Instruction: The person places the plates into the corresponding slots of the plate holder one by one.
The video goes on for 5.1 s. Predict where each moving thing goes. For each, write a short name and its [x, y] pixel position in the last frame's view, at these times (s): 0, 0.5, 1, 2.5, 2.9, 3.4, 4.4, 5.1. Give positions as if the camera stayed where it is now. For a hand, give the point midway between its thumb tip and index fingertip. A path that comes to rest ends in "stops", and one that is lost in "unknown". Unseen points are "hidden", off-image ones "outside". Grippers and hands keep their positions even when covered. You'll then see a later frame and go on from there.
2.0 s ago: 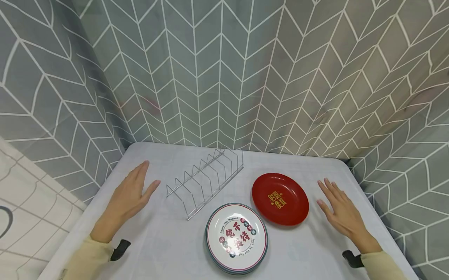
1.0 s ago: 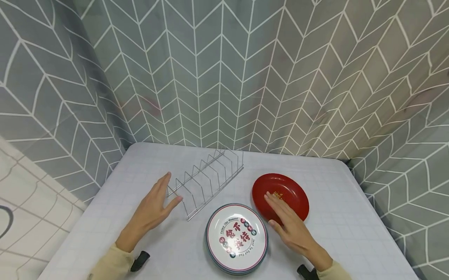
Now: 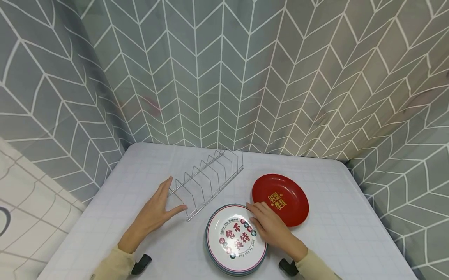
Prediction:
white plate with red characters: [236, 237] [237, 237] [243, 230] [232, 181] [217, 169] [204, 172] [189, 181] [189, 182]
right hand: [246, 215] [245, 214] [253, 204] [248, 167] [232, 155] [216, 156] [194, 171] [195, 174]

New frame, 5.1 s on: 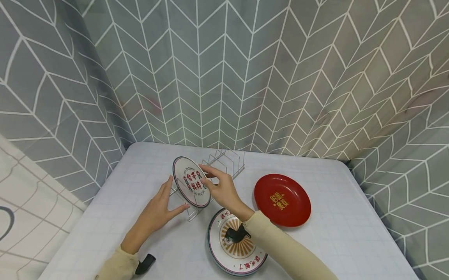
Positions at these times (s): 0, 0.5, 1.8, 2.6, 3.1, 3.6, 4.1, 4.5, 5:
white plate with orange sunburst: [237, 240] [237, 240] [238, 236] [244, 224] [245, 219] [243, 216] [242, 195] [242, 179] [237, 167]
right hand: [197, 174] [217, 174] [240, 211] [248, 198] [253, 196] [255, 196] [259, 180] [261, 168] [256, 157]

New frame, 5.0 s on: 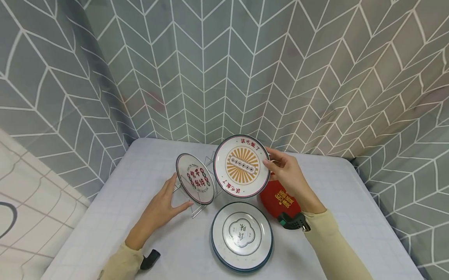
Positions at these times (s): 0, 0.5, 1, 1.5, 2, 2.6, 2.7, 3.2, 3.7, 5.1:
white plate with orange sunburst: [242, 166] [236, 157] [223, 157] [212, 163] [209, 166] stops
right hand: [261, 155] [253, 145] [236, 144] [221, 150] [214, 157] [211, 161] [212, 162] [212, 164] [215, 162] [243, 212]

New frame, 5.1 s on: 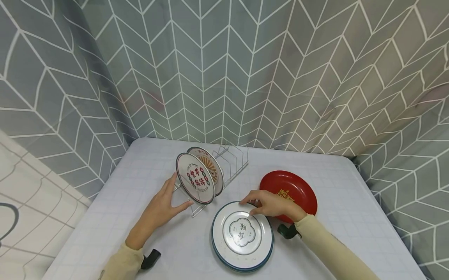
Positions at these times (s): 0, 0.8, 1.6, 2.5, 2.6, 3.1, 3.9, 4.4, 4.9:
white plate with flower outline and blue rim: [242, 234] [242, 233] [250, 219] [251, 187] [252, 181] [251, 151] [225, 153] [219, 159] [217, 159]
right hand: [243, 212] [244, 210] [254, 194] [268, 172] [270, 166] [272, 139] [237, 140] [226, 149] [220, 153]

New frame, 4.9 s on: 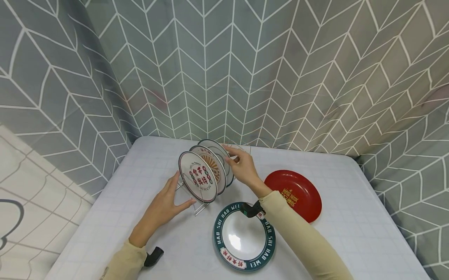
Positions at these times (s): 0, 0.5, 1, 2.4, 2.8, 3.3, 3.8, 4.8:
plate with teal lettered border: [244, 236] [244, 236] [244, 236] [244, 236] [244, 236] [244, 236] [245, 233] [247, 220]
right hand: [223, 152] [223, 155] [223, 156] [243, 208] [246, 209] [245, 210] [245, 208] [255, 196]

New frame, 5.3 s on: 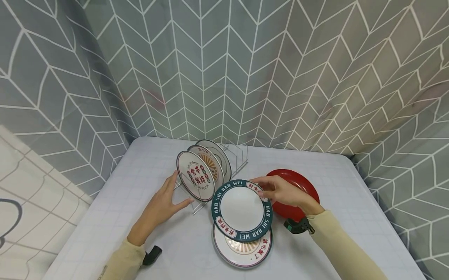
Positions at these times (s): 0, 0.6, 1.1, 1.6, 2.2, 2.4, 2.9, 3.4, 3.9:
plate with teal lettered border: [242, 211] [247, 193] [250, 142] [250, 129] [233, 145] [229, 148] [225, 149] stops
right hand: [253, 191] [264, 174] [276, 132] [273, 120] [250, 134] [243, 137] [230, 147] stops

